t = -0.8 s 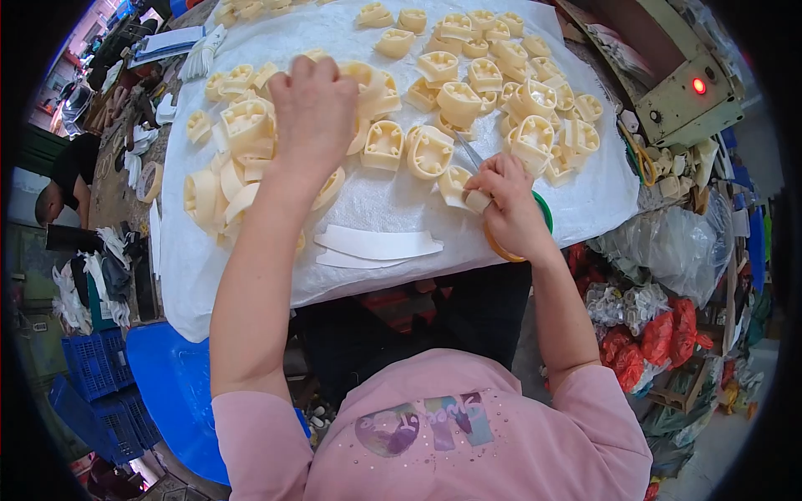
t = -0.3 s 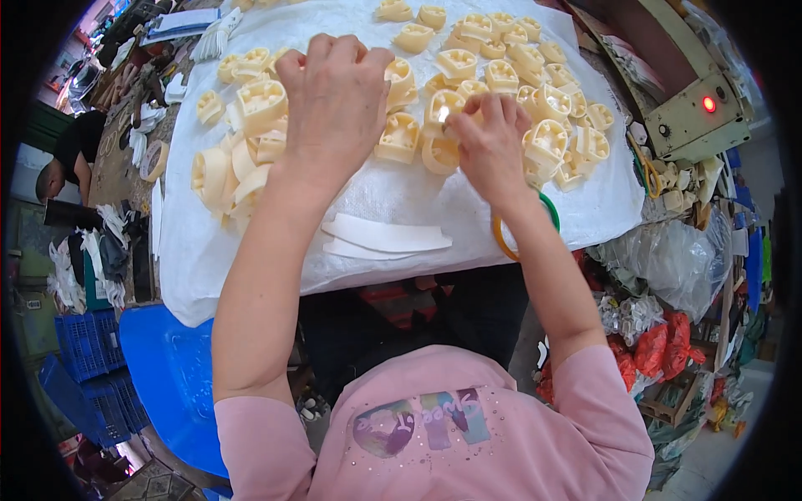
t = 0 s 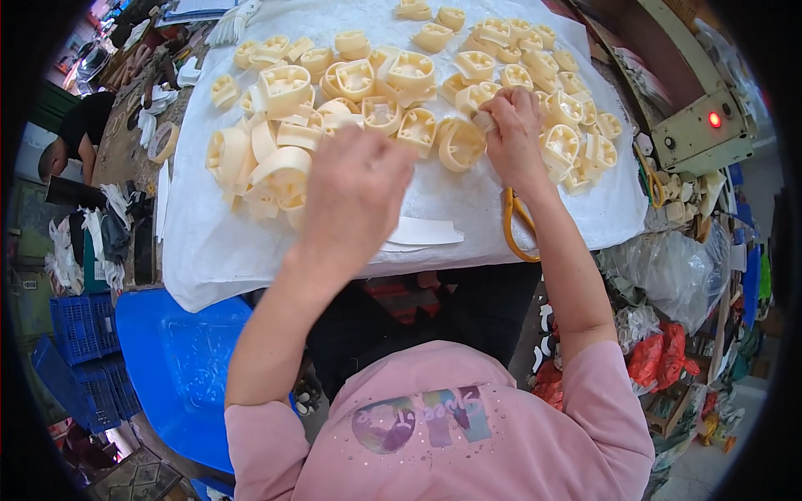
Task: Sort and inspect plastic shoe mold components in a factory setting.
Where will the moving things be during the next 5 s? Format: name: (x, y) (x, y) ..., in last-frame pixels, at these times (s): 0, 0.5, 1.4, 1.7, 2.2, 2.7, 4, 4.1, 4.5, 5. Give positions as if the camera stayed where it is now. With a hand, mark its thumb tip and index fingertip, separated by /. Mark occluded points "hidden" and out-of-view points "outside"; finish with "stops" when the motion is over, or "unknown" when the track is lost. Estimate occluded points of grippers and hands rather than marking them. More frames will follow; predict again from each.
white curved strip: (414, 230) (414, 230) (414, 230) (414, 230) (414, 230) (376, 228) (364, 246) (332, 280) (230, 286) (224, 233)
large cream plastic shoe mold: (282, 177) (282, 177) (282, 177) (282, 177) (282, 177) (282, 177) (282, 177) (282, 177) (282, 177) (293, 193)
small cream plastic shoe mold: (475, 99) (492, 95) hidden hidden hidden hidden hidden hidden hidden hidden
left hand: (397, 176)/(412, 155) (453, 152)/(451, 144) (294, 273)/(336, 255) (305, 283)/(337, 258) (329, 297)/(347, 277) (343, 296)/(346, 289) (401, 289)/(403, 269) (359, 271)/(387, 246) (213, 303)/(244, 251) (210, 262)/(225, 191)
right hand: (491, 124)/(480, 110) (522, 96)/(506, 86) (419, 267)/(394, 236) (467, 231)/(397, 238) (463, 245)/(397, 259) (415, 239)/(405, 226) (431, 272)/(426, 258) (401, 303)/(391, 285) (338, 194)/(333, 146) (324, 185)/(311, 152)

